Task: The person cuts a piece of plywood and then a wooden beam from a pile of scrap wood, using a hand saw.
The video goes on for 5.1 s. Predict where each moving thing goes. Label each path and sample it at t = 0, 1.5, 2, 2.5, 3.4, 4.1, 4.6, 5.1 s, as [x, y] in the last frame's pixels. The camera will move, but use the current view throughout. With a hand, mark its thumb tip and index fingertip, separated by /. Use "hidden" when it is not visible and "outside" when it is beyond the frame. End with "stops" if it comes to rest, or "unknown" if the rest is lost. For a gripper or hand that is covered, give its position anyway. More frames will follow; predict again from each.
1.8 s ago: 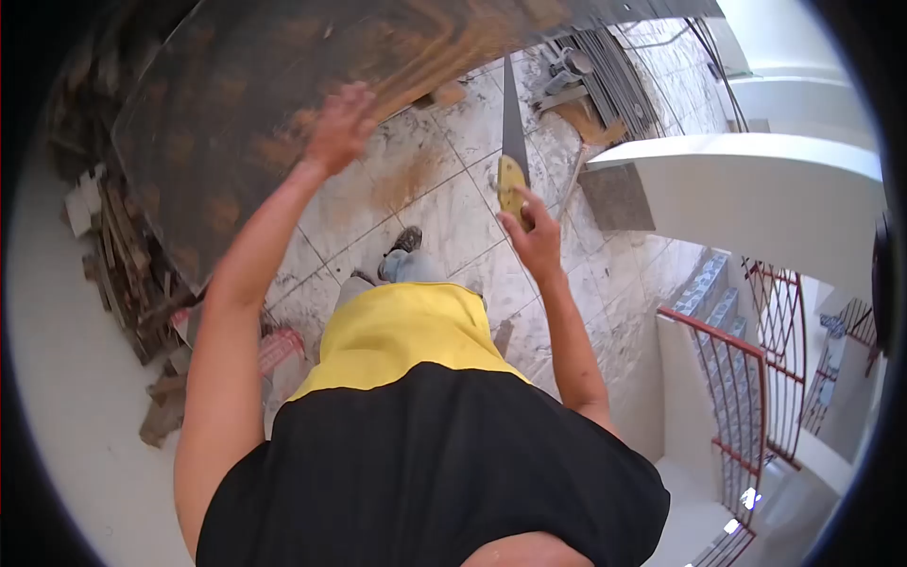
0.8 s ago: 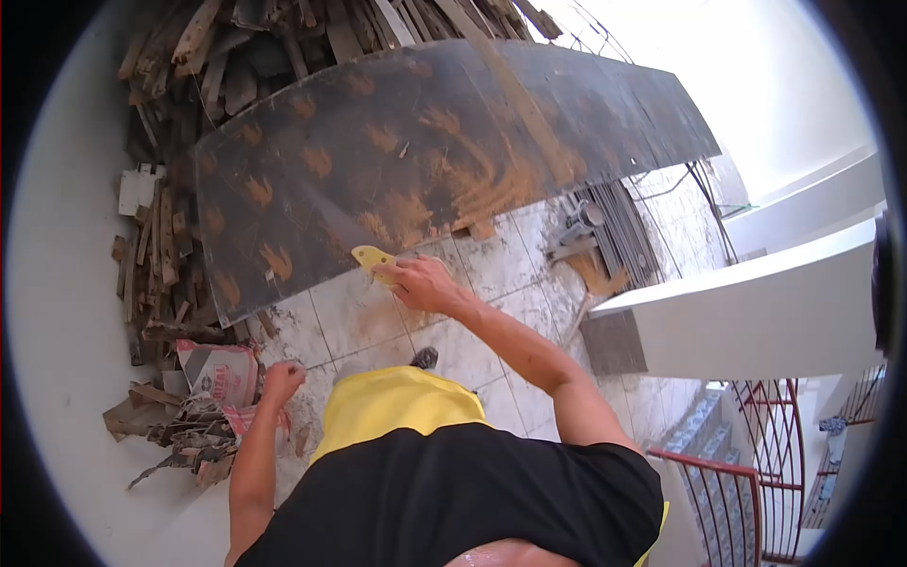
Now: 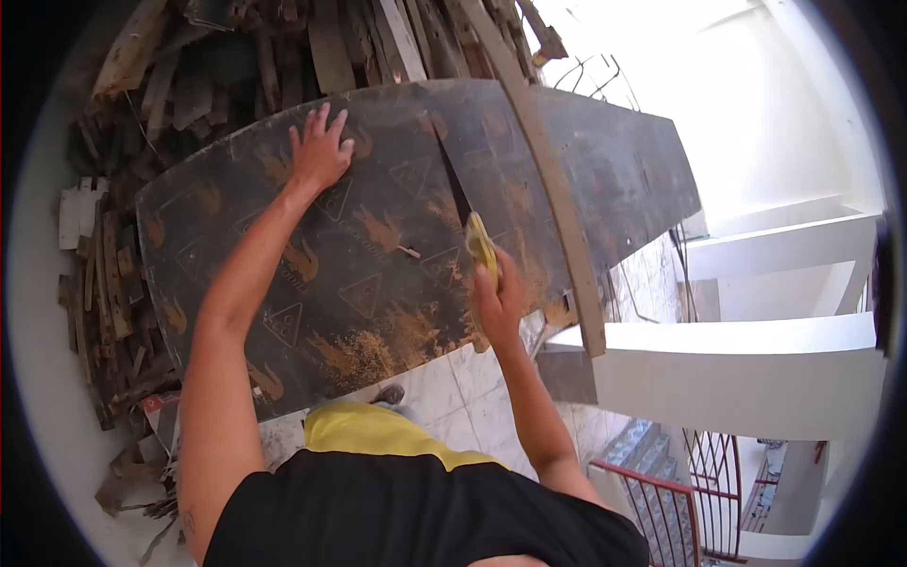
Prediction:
hand saw with yellow handle: [469, 213] [358, 84] [364, 126] [363, 123] [356, 102] [376, 145] stops
left hand: [346, 140]/[340, 111] [348, 87]/[341, 97] [339, 93]/[335, 107] [329, 118]/[326, 119] stops
right hand: [478, 266]/[488, 242] [363, 87]/[366, 95] [378, 148]/[382, 148] [379, 143]/[381, 143] [371, 126]/[364, 108] [390, 153]/[388, 154] [383, 152]/[388, 145] [379, 144]/[382, 143]

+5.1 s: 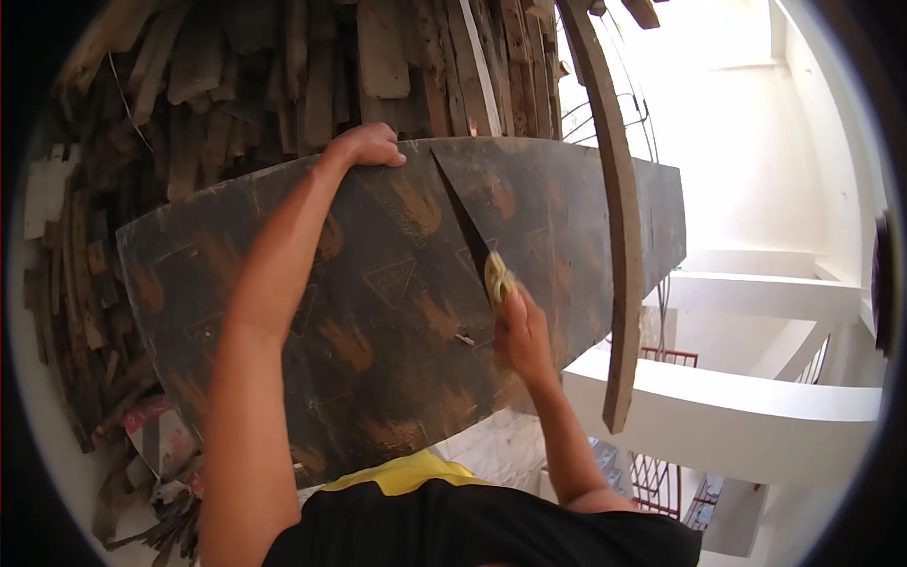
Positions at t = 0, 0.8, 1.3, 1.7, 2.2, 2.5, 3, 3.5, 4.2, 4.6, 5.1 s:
hand saw with yellow handle: [486, 255] [436, 132] [439, 144] [443, 152] [439, 147] [485, 269] [460, 209] [462, 183] [456, 226] [486, 286] [482, 286]
left hand: [399, 155]/[390, 146] [401, 161]/[391, 156] [402, 172]/[393, 147] [405, 165]/[396, 145] [407, 177]/[402, 156] [406, 172]/[400, 147] [408, 181]/[403, 154] [413, 171]/[407, 145] [403, 174]/[397, 148] [404, 168]/[395, 128] [405, 176]/[399, 143]
right hand: [503, 261]/[489, 240] [448, 152]/[442, 158] [452, 164]/[437, 175] [459, 176]/[449, 178] [454, 163]/[447, 166] [512, 305]/[495, 279] [481, 235]/[463, 234] [475, 208]/[473, 218] [470, 248]/[468, 245] [507, 314]/[498, 322] [498, 310]/[488, 300]

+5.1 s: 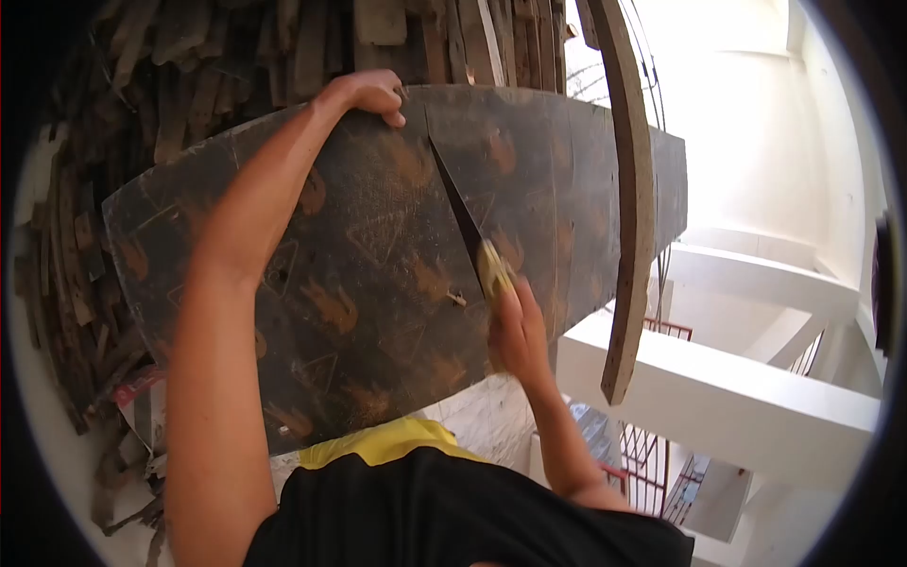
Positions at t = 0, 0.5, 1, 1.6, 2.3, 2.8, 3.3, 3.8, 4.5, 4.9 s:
hand saw with yellow handle: [480, 244] [467, 219] [460, 214] [434, 143] [437, 131] [437, 133] [450, 163] [460, 195] [455, 199] [489, 275]
left hand: [397, 125]/[392, 93] [395, 123]/[396, 98] [389, 119]/[386, 95] [389, 124]/[387, 102] [399, 119]/[396, 86] [395, 114]/[392, 84] [400, 118]/[400, 87] [399, 123]/[401, 81] [396, 113]/[394, 81] [398, 112]/[391, 65]
right hand: [497, 270]/[486, 259] [493, 254]/[482, 238] [480, 234]/[474, 241] [447, 167]/[443, 182] [449, 147]/[449, 166] [448, 153]/[451, 168] [461, 192]/[465, 204] [482, 229]/[479, 242] [476, 236]/[472, 241] [505, 295]/[499, 289]

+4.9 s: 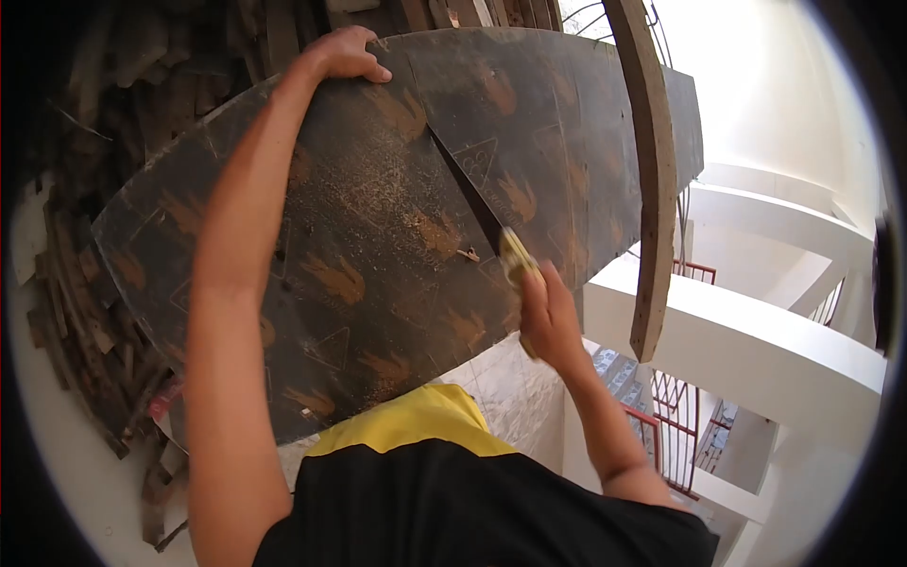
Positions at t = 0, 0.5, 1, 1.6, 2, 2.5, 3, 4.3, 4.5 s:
hand saw with yellow handle: [500, 234] [457, 150] [491, 198] [449, 117] [450, 120] [450, 126] [448, 126] [502, 231] [480, 196]
left hand: [382, 77]/[368, 31] [398, 87]/[389, 62] [404, 92]/[392, 65] [403, 86]/[391, 38] [398, 78]/[386, 34] [393, 80]/[381, 30] [393, 73]/[380, 24] [395, 72]/[382, 29] [391, 74]/[380, 35]
right hand: [519, 254]/[513, 248] [474, 174]/[464, 185] [508, 242]/[513, 211] [460, 135]/[464, 150] [462, 143]/[468, 153] [465, 154]/[470, 164] [460, 148]/[467, 160] [529, 272]/[523, 274] [503, 247]/[502, 235]

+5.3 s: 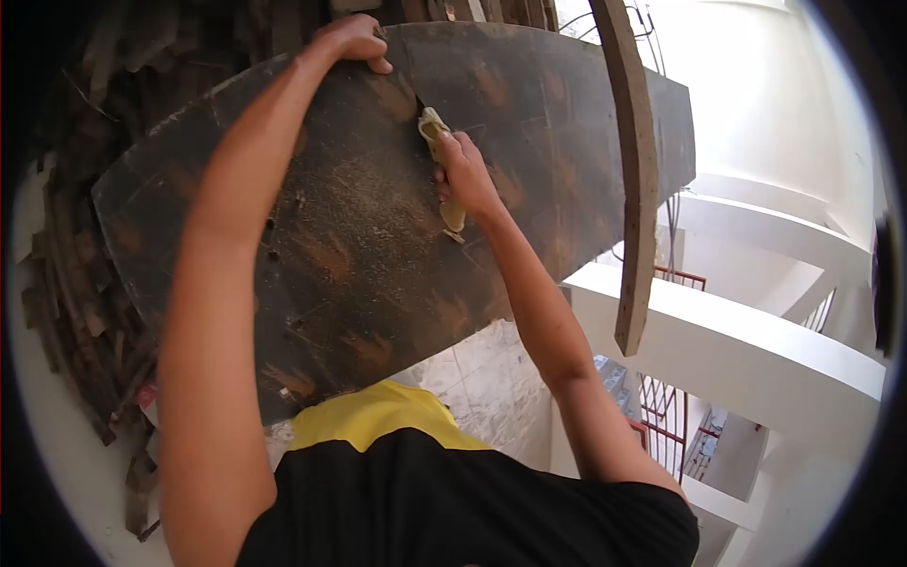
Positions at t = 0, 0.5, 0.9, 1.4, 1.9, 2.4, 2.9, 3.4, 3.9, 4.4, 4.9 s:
hand saw with yellow handle: [429, 120] [437, 129] [435, 133] [437, 140] [492, 219] [501, 248] [509, 278] [490, 255] [502, 251] [502, 272] [506, 288]
left hand: [381, 66]/[373, 27] [377, 59]/[370, 22] [384, 64]/[365, 39] [382, 67]/[375, 30] [387, 64]/[392, 24] [388, 61]/[392, 19] [392, 61]/[384, 23] [390, 63]/[381, 27] [394, 61]/[396, 25] [399, 59]/[385, 25] [397, 59]/[382, 33]
right hand: [451, 142]/[450, 164] [450, 141]/[450, 159] [448, 157]/[452, 169] [448, 163]/[452, 169] [521, 256]/[514, 262] [532, 291]/[517, 286] [525, 290]/[517, 279] [504, 273]/[501, 270] [532, 291]/[523, 290] [527, 310]/[521, 289] [521, 303]/[513, 288]

